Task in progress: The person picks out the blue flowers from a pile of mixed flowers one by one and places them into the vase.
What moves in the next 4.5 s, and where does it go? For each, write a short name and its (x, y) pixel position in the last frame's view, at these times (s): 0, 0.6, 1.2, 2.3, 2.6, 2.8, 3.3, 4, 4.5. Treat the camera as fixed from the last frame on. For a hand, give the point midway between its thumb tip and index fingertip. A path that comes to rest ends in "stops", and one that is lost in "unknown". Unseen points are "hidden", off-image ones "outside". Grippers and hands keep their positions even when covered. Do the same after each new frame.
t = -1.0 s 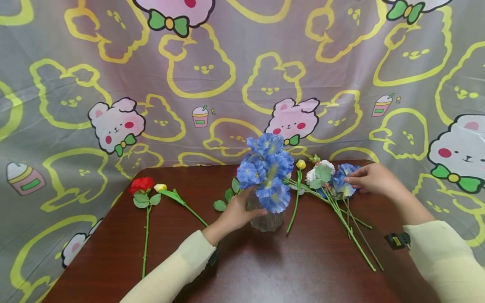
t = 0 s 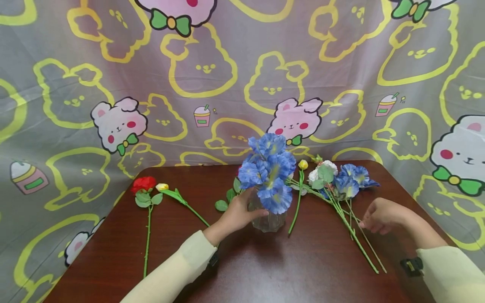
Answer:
blue artificial iris flower: (348, 183) (348, 183) (348, 184) (349, 181) (350, 179) (351, 175) (350, 159) (340, 130) (334, 108)
right hand: (363, 226) (364, 236) (365, 240) (370, 235) (371, 231) (372, 228) (367, 215) (344, 190) (331, 176)

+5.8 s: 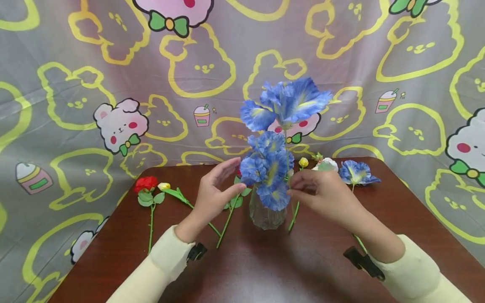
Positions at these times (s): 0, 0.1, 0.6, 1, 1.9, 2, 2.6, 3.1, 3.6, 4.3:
blue artificial iris flower: (286, 108) (278, 111) (253, 126) (242, 136) (217, 139) (210, 137) (192, 135) (185, 130) (183, 125) (186, 114)
left hand: (241, 172) (242, 171) (248, 171) (252, 175) (232, 170) (227, 167) (214, 158) (210, 153) (210, 147) (216, 138)
right hand: (287, 193) (283, 196) (266, 208) (259, 215) (269, 211) (275, 204) (302, 180) (291, 186) (282, 189) (275, 190)

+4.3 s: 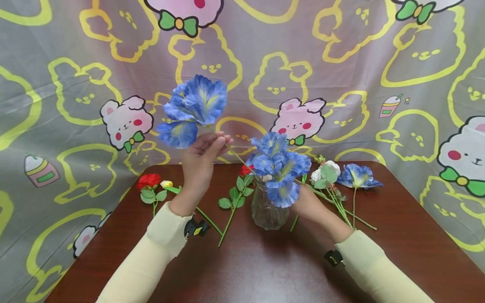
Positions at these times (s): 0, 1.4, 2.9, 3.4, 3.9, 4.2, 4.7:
blue artificial iris flower: (195, 113) (231, 143) (247, 154) stops
left hand: (223, 137) (248, 162) (255, 170) (254, 175) (257, 189) (261, 198) (262, 198)

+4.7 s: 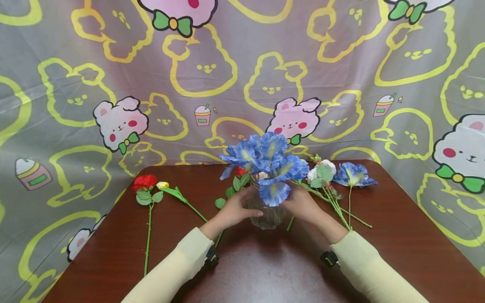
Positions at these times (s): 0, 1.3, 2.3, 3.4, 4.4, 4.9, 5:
blue artificial iris flower: (352, 176) (352, 176) (352, 176) (352, 176) (359, 166) (362, 154) (360, 151)
right hand: (276, 191) (309, 180) (351, 205) (351, 213) (355, 206) (355, 197) unknown

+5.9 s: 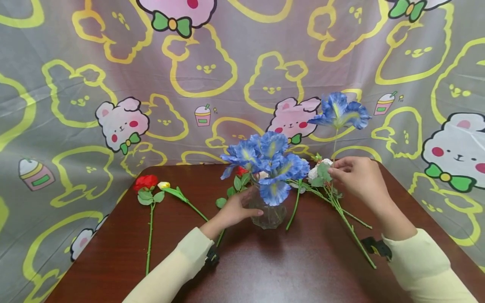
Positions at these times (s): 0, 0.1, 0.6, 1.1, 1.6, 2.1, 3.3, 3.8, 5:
blue artificial iris flower: (339, 116) (336, 113) (322, 103) (300, 103) (268, 114) (245, 132) (237, 136) (213, 117) (223, 134)
left hand: (259, 198) (258, 197) (234, 185) (223, 168) (241, 166) (254, 171) (251, 168) (234, 153) (248, 159)
right hand: (331, 171) (329, 170) (314, 169) (297, 175) (276, 187) (260, 199) (263, 200) (295, 181) (291, 194)

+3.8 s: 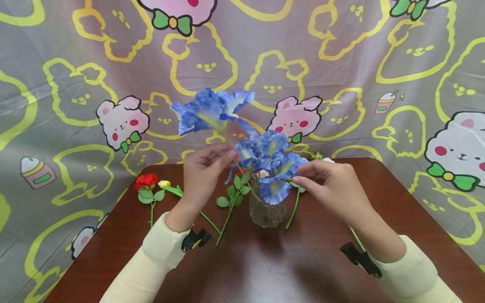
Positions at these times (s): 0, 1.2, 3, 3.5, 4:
blue artificial iris flower: (213, 115) (224, 133) hidden hidden hidden
left hand: (234, 151) (248, 158) unknown
right hand: (295, 179) (291, 193) (281, 190) stops

